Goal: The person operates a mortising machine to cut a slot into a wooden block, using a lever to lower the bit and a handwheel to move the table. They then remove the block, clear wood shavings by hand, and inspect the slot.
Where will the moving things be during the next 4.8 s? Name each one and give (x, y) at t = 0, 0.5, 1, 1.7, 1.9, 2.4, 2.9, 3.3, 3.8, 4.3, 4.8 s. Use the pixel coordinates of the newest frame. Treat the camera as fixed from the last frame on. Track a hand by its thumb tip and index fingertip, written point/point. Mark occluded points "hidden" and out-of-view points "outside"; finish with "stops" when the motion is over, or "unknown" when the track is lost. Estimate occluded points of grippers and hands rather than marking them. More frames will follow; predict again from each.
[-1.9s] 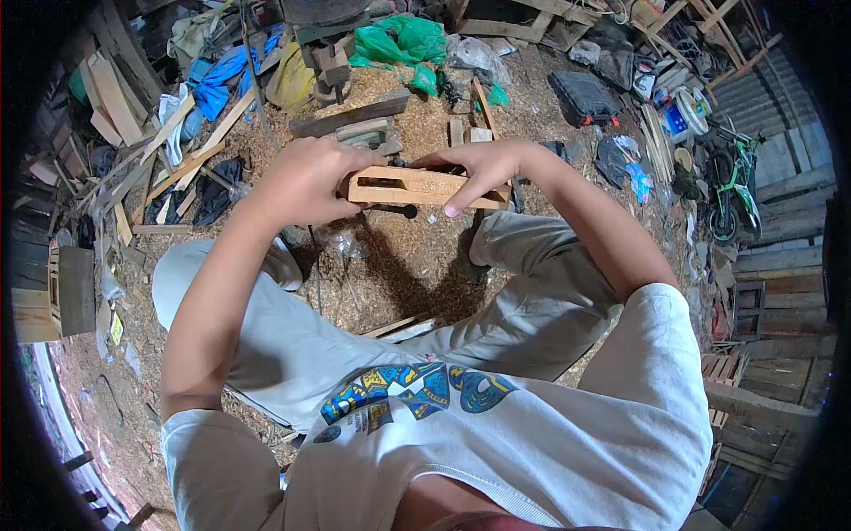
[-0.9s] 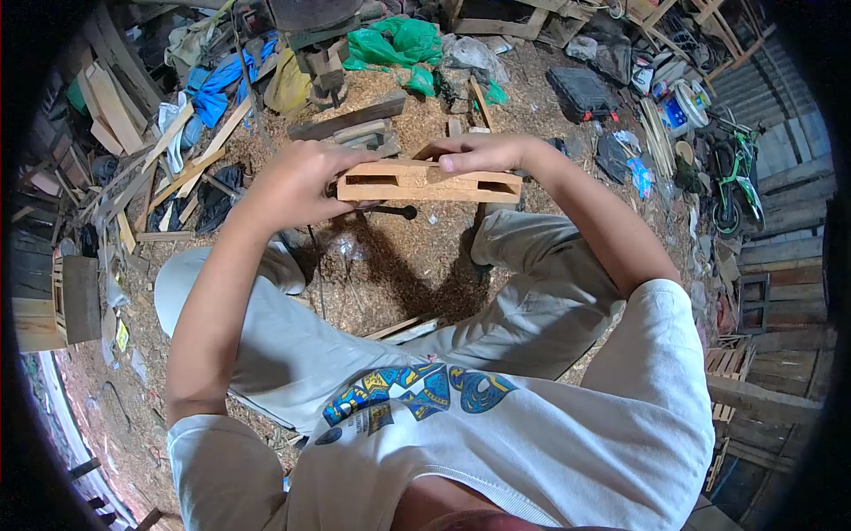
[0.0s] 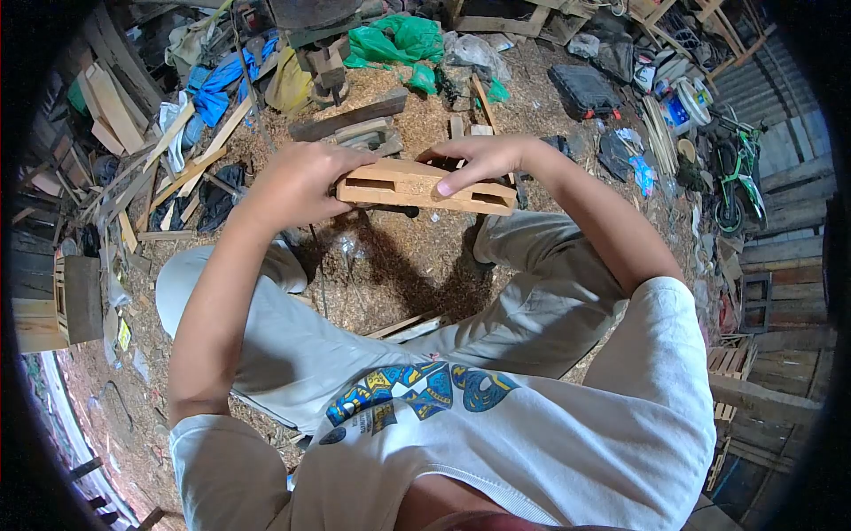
slotted light wooden block: (425, 186) (410, 183) (422, 175) (430, 158) (419, 147) (396, 155) (389, 166) (380, 169) (384, 168) (402, 195) (410, 181)
left hand: (341, 202)/(374, 157) (323, 187)/(353, 153) (334, 179)/(366, 141) (347, 186)/(376, 119) (345, 175)/(368, 111) (330, 177)/(346, 104) (321, 197)/(340, 123) (321, 205)/(339, 138) (318, 202)/(336, 152) (340, 225)/(348, 195) (347, 208)/(363, 168)
right hand: (436, 194)/(423, 164) (421, 159)/(432, 166) (432, 145)/(437, 155) (434, 166)/(439, 130) (433, 157)/(438, 118) (413, 174)/(409, 139) (413, 182)/(396, 152) (405, 184)/(388, 154) (406, 183)/(385, 149) (419, 214)/(402, 181) (432, 196)/(413, 163)

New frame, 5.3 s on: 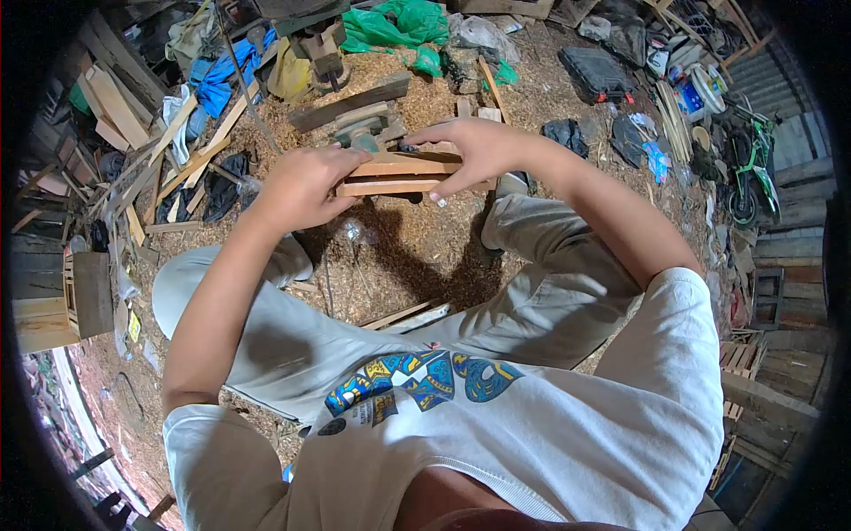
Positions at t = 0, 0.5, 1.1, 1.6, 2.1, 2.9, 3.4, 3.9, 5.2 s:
slotted light wooden block: (415, 173) (415, 172) (411, 168) (410, 167) (372, 144) (380, 103) (372, 122) (370, 110) (373, 100)
left hand: (342, 198)/(366, 155) (341, 199)/(366, 154) (341, 193)/(363, 150) (340, 192)/(361, 147) (350, 195)/(338, 103) (351, 150)/(341, 82) (336, 154)/(337, 108) (316, 148)/(313, 103) (326, 145)/(321, 104)
right hand: (441, 198)/(410, 142) (466, 200)/(434, 146) (459, 192)/(430, 149) (464, 200)/(429, 149) (425, 178)/(392, 114) (414, 120)/(422, 76) (423, 124)/(410, 90) (426, 114)/(417, 77) (428, 94)/(461, 54)

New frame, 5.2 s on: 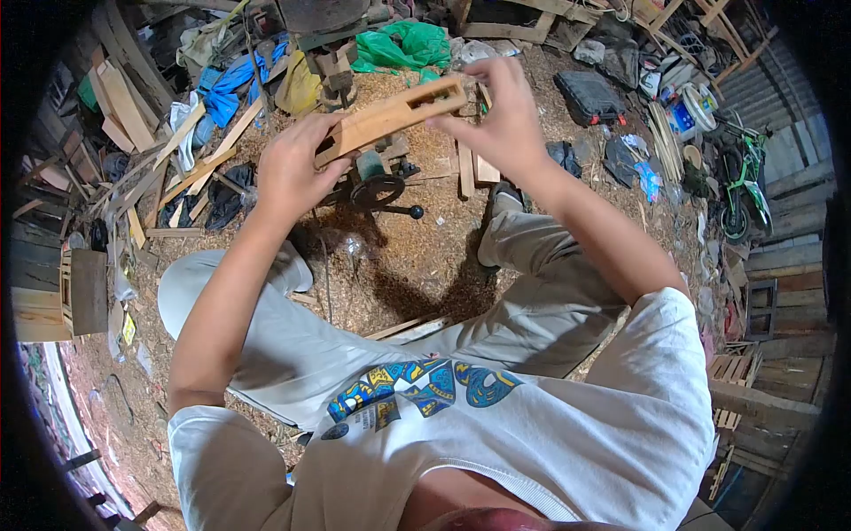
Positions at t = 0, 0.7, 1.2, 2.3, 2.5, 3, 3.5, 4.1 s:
slotted light wooden block: (388, 117) (393, 127) (383, 127) (386, 129) (385, 127) (406, 143) (410, 142) (414, 126)
left hand: (342, 157)/(340, 118) (366, 174)/(365, 120) (356, 183)/(357, 125) (334, 170)/(340, 118) (328, 171)/(338, 118) (346, 179)/(357, 129) (349, 174)/(358, 125) (350, 162)/(342, 107)
right hand: (438, 114)/(469, 79) (405, 141)/(410, 127) (395, 146)/(395, 126) (432, 134)/(427, 104) (431, 133)/(424, 100) (411, 164)/(404, 126) (413, 162)/(406, 125) (414, 143)/(407, 107)

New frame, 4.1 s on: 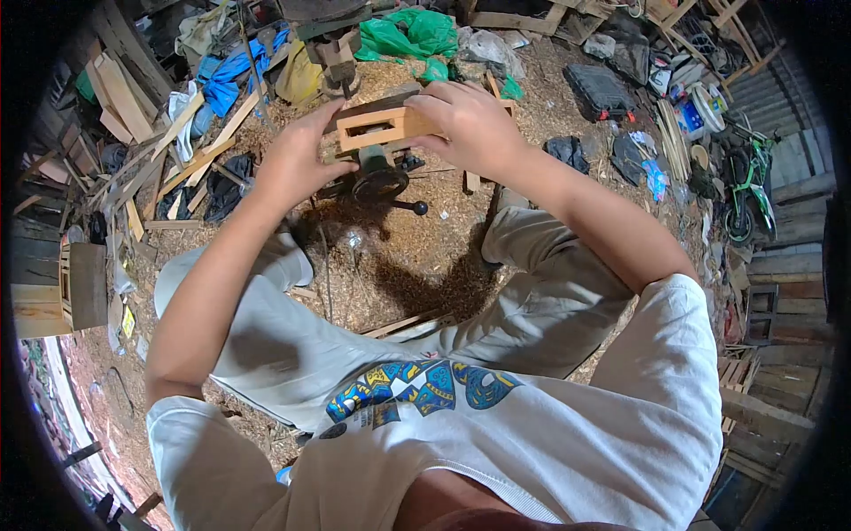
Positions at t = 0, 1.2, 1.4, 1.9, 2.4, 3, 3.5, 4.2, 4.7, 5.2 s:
slotted light wooden block: (420, 123) (428, 71) (429, 73) (426, 81) (413, 131) (385, 146) (371, 149) (371, 150) (380, 148) (382, 150)
dark wooden board: (371, 106) (371, 106) (371, 106) (371, 106) (371, 106) (353, 112) (350, 118) (368, 115) (424, 104) (489, 118)
left hand: (351, 160)/(343, 101) (383, 212)/(375, 164) (383, 209)/(373, 167) (382, 207)/(369, 174) (367, 170)/(353, 127) (343, 170)/(340, 142) (326, 178)/(323, 146) (325, 185)/(327, 139) (335, 181)/(335, 149) (330, 184)/(336, 145)
right hand: (419, 141)/(413, 103) (431, 79)/(425, 59) (428, 80)/(424, 61) (426, 86)/(424, 65) (426, 138)/(415, 115) (386, 100)/(388, 96) (386, 102)/(376, 95) (419, 93)/(411, 88) (465, 97)/(463, 82) (496, 109)/(502, 101)

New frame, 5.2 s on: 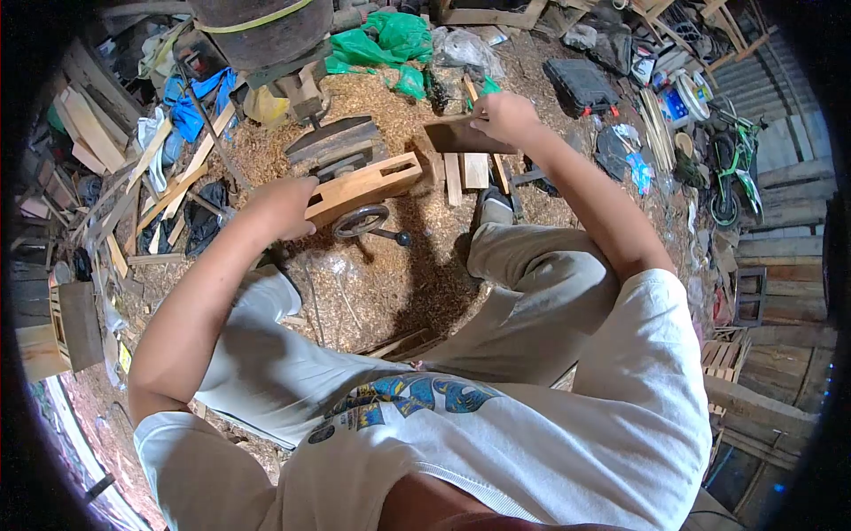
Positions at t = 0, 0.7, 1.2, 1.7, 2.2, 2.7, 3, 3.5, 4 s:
dark wooden board: (469, 135) (442, 99) (394, 115) (368, 120) (359, 122) (337, 131) (312, 138) (307, 139) (314, 137)
right hand: (477, 129)/(483, 119) (476, 100)/(474, 81) (431, 111)/(423, 93) (406, 113)/(399, 96) (404, 116)/(396, 98) (381, 121)/(382, 107) (354, 128)/(358, 112) (350, 122)/(348, 106) (365, 157)/(350, 143)

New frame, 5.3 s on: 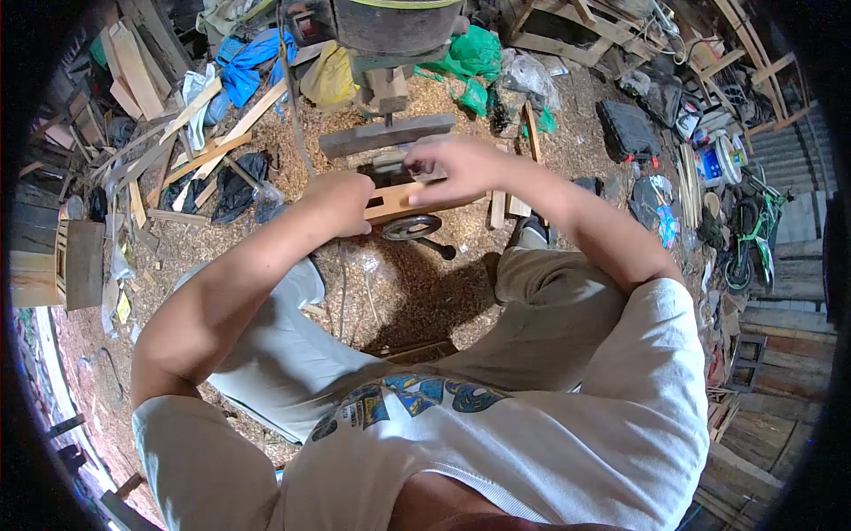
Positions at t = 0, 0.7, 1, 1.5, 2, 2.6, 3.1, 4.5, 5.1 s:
slotted light wooden block: (418, 198) (484, 140) (485, 129) (482, 121) (478, 121) (484, 122) (482, 122) (442, 130) (437, 133)
left hand: (362, 232)/(355, 204) (386, 239)/(368, 196) (395, 261)/(386, 217) (399, 266)/(381, 235) (400, 264)/(381, 234) (412, 252)/(395, 202) (437, 210)/(413, 161) (427, 211)/(398, 182) (417, 229)/(380, 220)
right hand: (419, 193)/(415, 170) (497, 152)/(490, 125) (497, 138)/(494, 112) (489, 127)/(486, 102) (485, 126)/(479, 98) (490, 126)/(486, 102) (485, 129)/(483, 103) (445, 138)/(442, 118) (439, 140)/(432, 121)

